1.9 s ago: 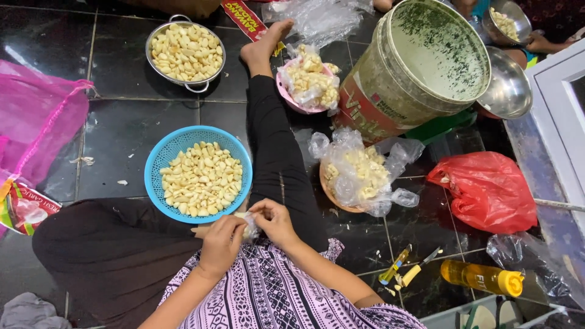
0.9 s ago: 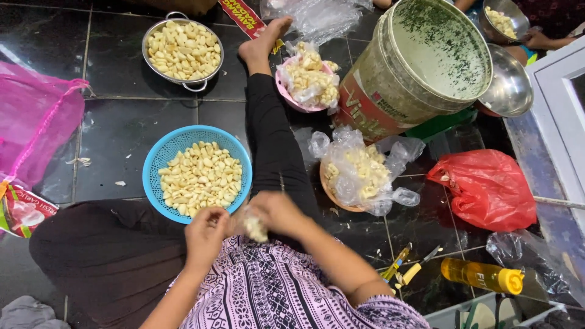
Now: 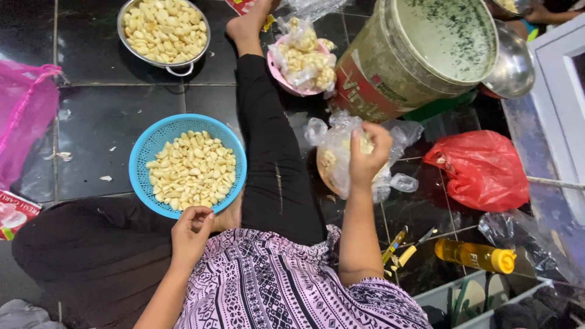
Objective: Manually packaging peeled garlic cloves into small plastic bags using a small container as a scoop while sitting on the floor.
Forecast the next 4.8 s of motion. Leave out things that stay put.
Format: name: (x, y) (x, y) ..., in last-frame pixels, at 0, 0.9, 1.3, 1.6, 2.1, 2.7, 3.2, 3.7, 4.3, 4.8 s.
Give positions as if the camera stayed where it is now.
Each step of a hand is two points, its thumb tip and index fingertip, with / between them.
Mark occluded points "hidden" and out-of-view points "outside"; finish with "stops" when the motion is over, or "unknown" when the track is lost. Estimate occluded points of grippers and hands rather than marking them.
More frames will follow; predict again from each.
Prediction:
small clear plastic bag of garlic: (360, 146) (265, 225) (246, 217) (223, 225) (205, 197) (239, 229) (234, 222) (234, 230) (231, 227) (233, 224)
left hand: (213, 216)/(212, 213) (261, 246)/(267, 248) (235, 245)/(237, 249) (221, 239)/(215, 210) (208, 214)/(216, 220) (228, 229)/(231, 218) (236, 232)/(242, 231) (223, 230)/(234, 224) (222, 228)/(232, 220) (221, 219)/(221, 216)
right hand: (353, 130)/(361, 126) (276, 215)/(276, 196) (252, 256)/(254, 217) (248, 230)/(248, 233) (241, 230)/(244, 228) (236, 217)/(233, 215) (236, 222)/(235, 214) (229, 219)/(226, 216) (230, 227)/(226, 217) (232, 215)/(236, 202)

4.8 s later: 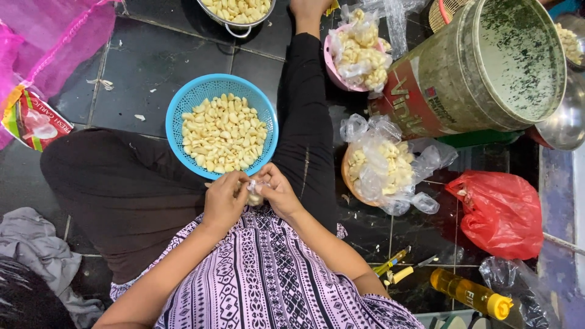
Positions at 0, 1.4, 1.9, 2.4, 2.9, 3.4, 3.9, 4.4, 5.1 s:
small clear plastic bag of garlic: (255, 194) (378, 50) hidden hidden hidden hidden hidden hidden hidden
small clear plastic bag of garlic: hidden hidden hidden (400, 118) (288, 221) (278, 191) (284, 179) (262, 170) (255, 203)
left hand: (246, 185)/(247, 183) (238, 182)/(238, 178) (240, 180)/(241, 178) (262, 184)/(263, 173) (260, 219)/(273, 219) (259, 212)/(258, 218) (261, 210)/(263, 203) (236, 179)/(245, 191) (251, 199)/(246, 195)
right hand: (256, 185)/(263, 173) (370, 55)/(377, 46) (393, 139)/(412, 107) (440, 128)/(432, 117) (312, 213)/(304, 207) (285, 213)/(300, 185) (266, 243)/(262, 202) (251, 203)/(256, 199) (257, 187)/(257, 189)

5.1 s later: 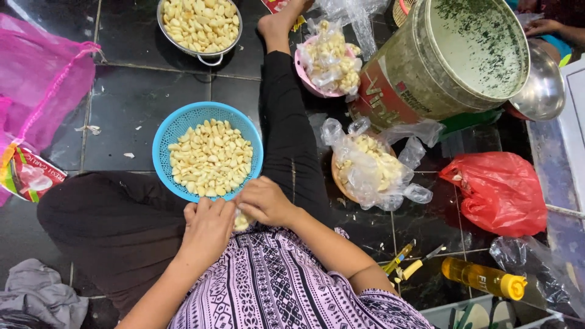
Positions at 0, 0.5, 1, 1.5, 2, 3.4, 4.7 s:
small clear plastic bag of garlic: (240, 220) (235, 208) (243, 218) (239, 202) (240, 201) (261, 176) (315, 105)
left hand: (237, 217)/(231, 214) (234, 216)/(236, 213) (240, 219)/(243, 220) (228, 206)/(227, 197) (232, 204)/(233, 196) (219, 197)/(220, 193) (254, 209)/(251, 198)
right hand: (239, 205)/(241, 206) (238, 198)/(234, 198) (236, 207)/(237, 199) (236, 204)/(235, 192) (232, 202)/(237, 191) (272, 156)/(271, 158) (249, 205)/(266, 178)

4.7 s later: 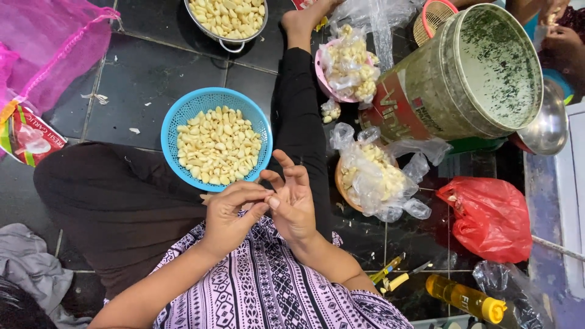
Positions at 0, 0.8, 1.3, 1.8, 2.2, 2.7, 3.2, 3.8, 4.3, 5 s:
small clear plastic bag of garlic: hidden hidden hidden hidden hidden hidden (406, 186) (287, 214) (266, 198) (260, 206)
left hand: (270, 204)/(269, 192) (245, 225)/(260, 201) (252, 210)/(257, 198) (252, 209)/(259, 198) (253, 209)/(261, 197) (227, 197)/(241, 175) (247, 201)/(257, 187) (263, 223)/(279, 218) (256, 219)/(260, 212) (242, 226)/(242, 214)
right hand: (267, 199)/(287, 175) (265, 289)/(253, 246) (236, 241)/(237, 227) (230, 248)/(231, 227) (232, 247)/(235, 229) (296, 190)/(303, 174) (432, 181)/(424, 173) (355, 181)/(357, 167) (285, 197)/(298, 198) (318, 197)/(309, 172)

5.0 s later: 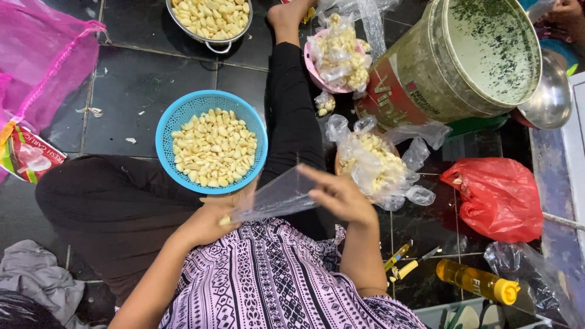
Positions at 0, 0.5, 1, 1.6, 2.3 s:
small clear plastic bag of garlic: (256, 206) (244, 217) (249, 190) (238, 179) (267, 200)
left hand: (240, 227)/(241, 215) (235, 223)/(236, 217) (215, 187)/(238, 199) (235, 192)/(234, 209) (256, 216)/(260, 213)
right hand: (312, 192)/(301, 168) (258, 221)/(254, 214) (226, 219)/(230, 220) (258, 203)/(262, 204) (271, 220)/(279, 213)

